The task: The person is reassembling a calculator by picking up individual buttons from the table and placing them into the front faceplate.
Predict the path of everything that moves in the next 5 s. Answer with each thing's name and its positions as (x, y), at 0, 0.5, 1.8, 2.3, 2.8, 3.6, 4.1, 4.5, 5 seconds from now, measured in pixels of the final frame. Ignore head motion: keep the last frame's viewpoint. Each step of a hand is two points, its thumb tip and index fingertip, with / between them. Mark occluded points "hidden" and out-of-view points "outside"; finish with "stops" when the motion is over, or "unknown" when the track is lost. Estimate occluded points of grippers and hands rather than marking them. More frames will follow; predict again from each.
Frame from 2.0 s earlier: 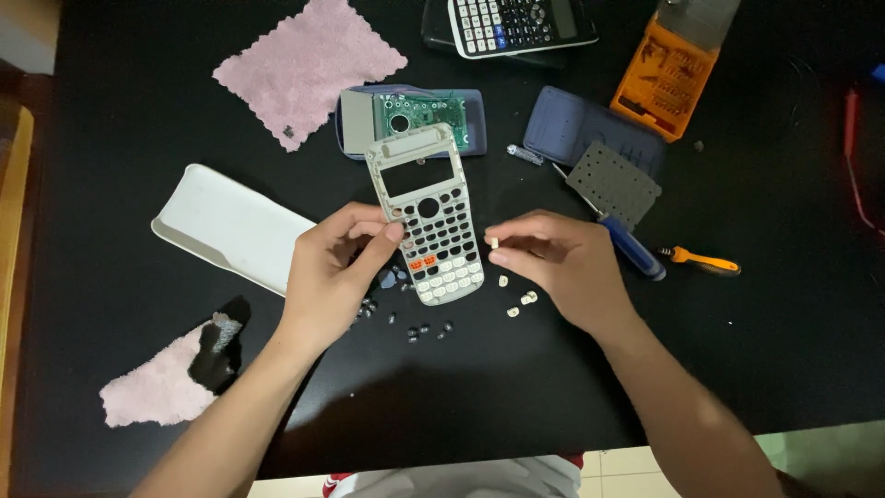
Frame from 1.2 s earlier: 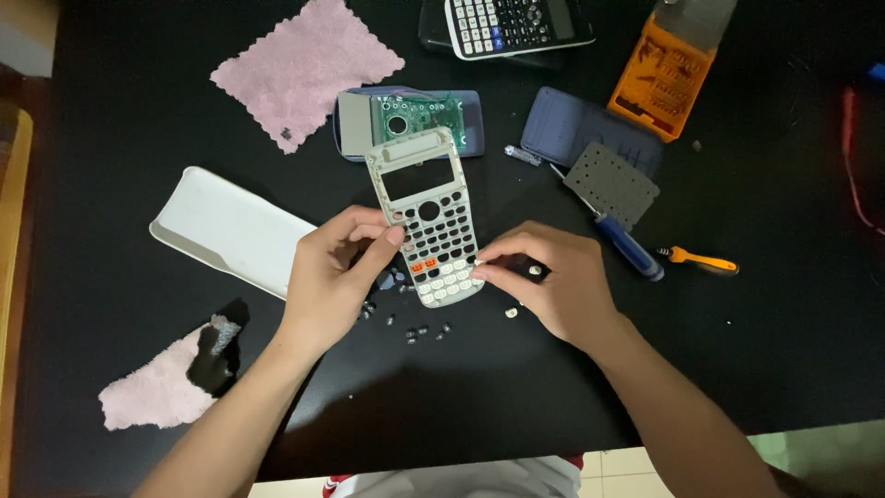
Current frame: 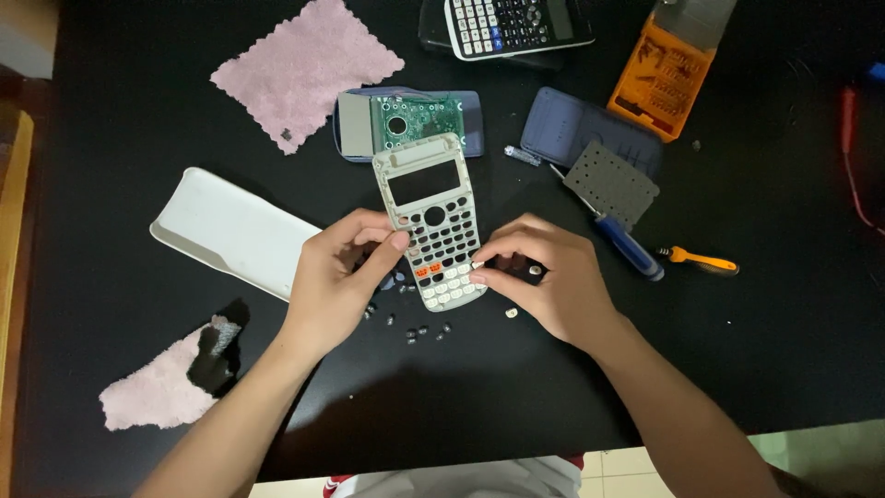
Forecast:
small white calculator button: (510, 313) (510, 313) (500, 308) (505, 246) (512, 243) (482, 257) (482, 261) hidden hidden
left hand: (402, 234)/(410, 227) (403, 234)/(411, 228) (386, 223)/(395, 219) (402, 234)/(407, 235) (412, 242)/(415, 240) (412, 245)/(415, 241) (413, 245)/(416, 242) (419, 246)/(419, 244) (417, 252)/(420, 244)
right hand: (474, 274)/(476, 257) (474, 276)/(477, 257) (502, 316)/(499, 313) (509, 248)/(491, 236) (516, 245)/(507, 231) (492, 249)/(489, 244) (490, 260)/(509, 237) (491, 262)/(507, 239) (490, 269)/(502, 243)

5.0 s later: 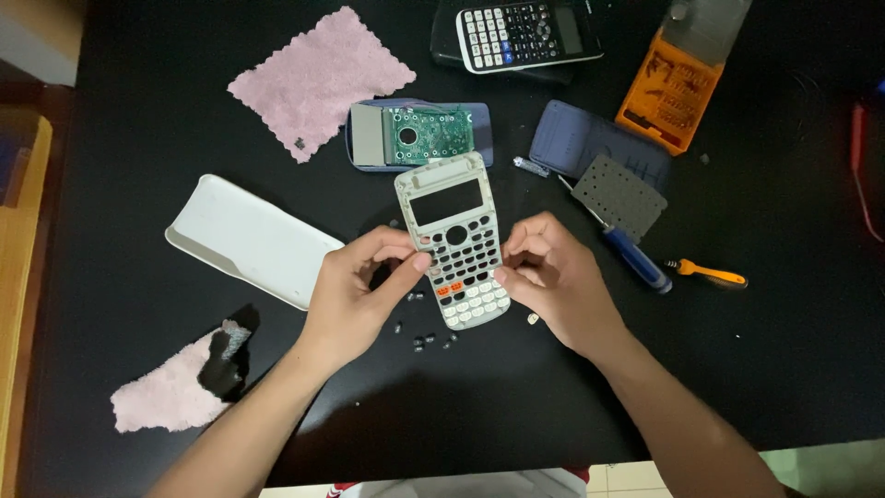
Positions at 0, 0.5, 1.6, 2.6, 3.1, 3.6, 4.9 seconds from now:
white calculator faceplate: (455, 239) (453, 241) (434, 226) (440, 232) (451, 234) stops
small white calculator button: hidden hidden (538, 305) (502, 270) (484, 273) stops
left hand: (427, 260)/(430, 252) (428, 258)/(429, 253) (400, 238)/(408, 237) (412, 243)/(417, 239) (423, 250)/(429, 251) stops
right hand: (498, 277)/(510, 252) (496, 278)/(510, 247) (552, 312)/(534, 298) (499, 287)/(500, 253) (480, 279)/(495, 262) stops

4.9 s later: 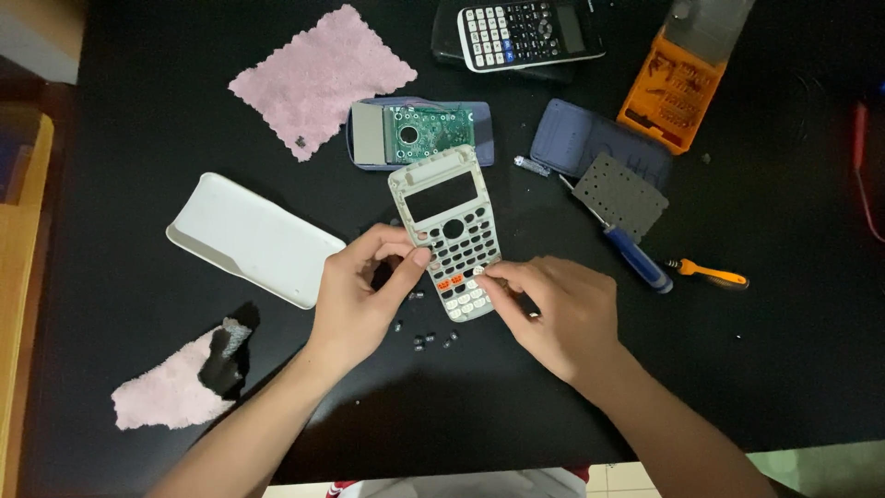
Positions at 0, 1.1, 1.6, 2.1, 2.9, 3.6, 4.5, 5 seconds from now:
small white calculator button: (478, 271) (511, 250) (500, 267) (496, 268) (487, 264) hidden hidden hidden
right hand: (482, 277)/(492, 266) (516, 257)/(510, 241) (504, 272)/(498, 256) (501, 274)/(498, 257) (491, 270)/(498, 259) (491, 268)/(507, 228) (483, 271)/(496, 235) (538, 254)/(541, 239)

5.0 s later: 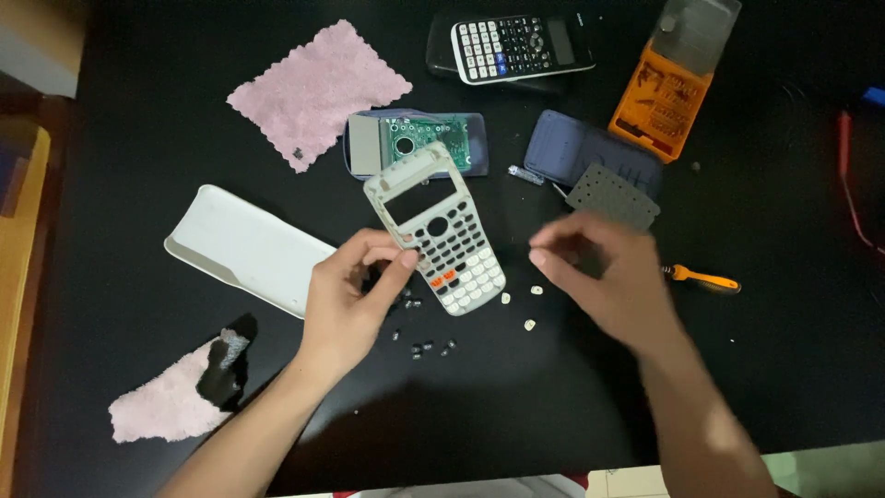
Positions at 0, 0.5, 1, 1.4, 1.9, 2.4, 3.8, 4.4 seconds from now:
white calculator faceplate: (437, 230) (430, 227) (438, 234) (442, 240) (444, 240) (453, 244) (441, 234) (442, 235)
small white calculator button: (530, 325) (526, 329) (523, 303) (511, 261) (517, 255) (475, 282) hidden hidden
left hand: (410, 255)/(413, 254) (403, 252)/(406, 246) (409, 254)/(414, 255) (418, 257)/(421, 261) (421, 260)/(420, 264) (431, 266)/(431, 267) (414, 257)/(414, 258) (416, 256)/(418, 254)
right hand: (532, 261)/(535, 247) (529, 335)/(525, 336) (527, 315)/(514, 301) (520, 261)/(504, 253) (517, 265)/(512, 246) (481, 281)/(482, 273) (543, 306)/(539, 290) (533, 291)/(525, 278)

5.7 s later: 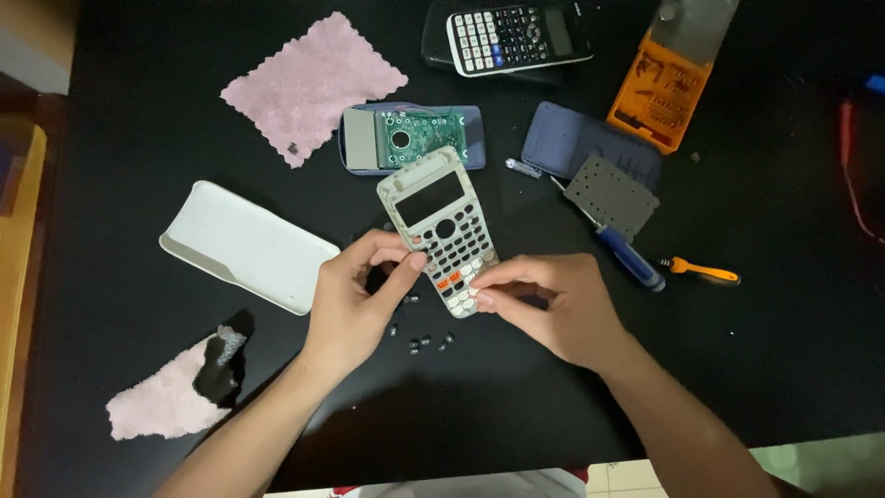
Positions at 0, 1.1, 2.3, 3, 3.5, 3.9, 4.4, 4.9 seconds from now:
white calculator faceplate: (444, 232) (446, 232) (423, 222) (424, 227) (433, 242) (436, 238) (431, 236) (426, 232)
left hand: (420, 251)/(423, 252) (426, 261)/(429, 259) (411, 251)/(408, 257) (411, 250)/(409, 254) (418, 258)/(421, 251) (411, 250)/(419, 245) (403, 247)/(412, 241) (398, 243)/(405, 240)
right hand: (482, 300)/(475, 286) (464, 291)/(466, 286) (459, 292)/(455, 291) (509, 249)/(501, 232) (496, 284)/(486, 239) (490, 285)/(483, 259) (495, 282)/(484, 263) (509, 260)/(500, 253)

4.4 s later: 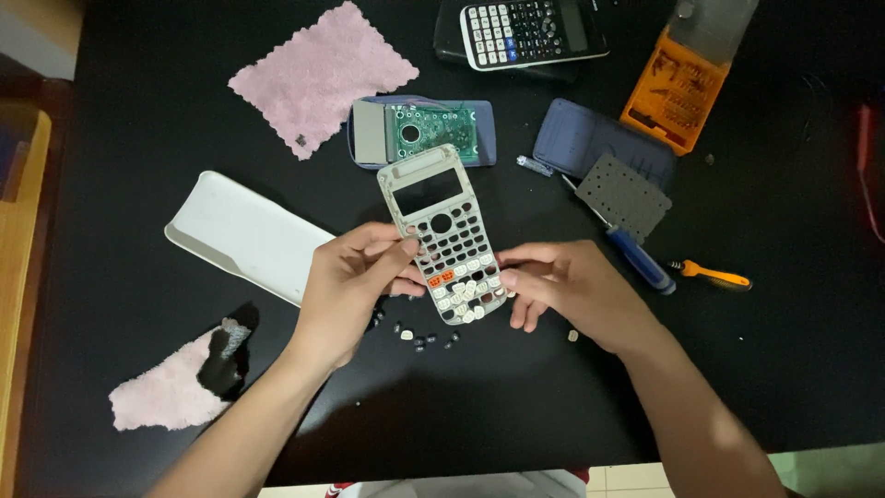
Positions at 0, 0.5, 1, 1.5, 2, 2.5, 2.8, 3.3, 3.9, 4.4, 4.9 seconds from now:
left hand: (413, 243)/(422, 237) (408, 238)/(414, 235) (421, 247)/(426, 243) (417, 245)/(423, 233) (450, 289)/(440, 220) (453, 290)/(442, 224) (456, 293)/(443, 224) (451, 290)/(439, 222) (449, 298)/(442, 220) stops
right hand: (506, 280)/(494, 261) (520, 258)/(511, 251) (474, 287)/(467, 281) (492, 275)/(492, 247) (477, 281)/(480, 252) (477, 285)/(478, 255) (477, 284)/(476, 259) (478, 283)/(474, 255) (483, 280)/(476, 247) (479, 289)/(473, 246) (479, 288)/(472, 248)

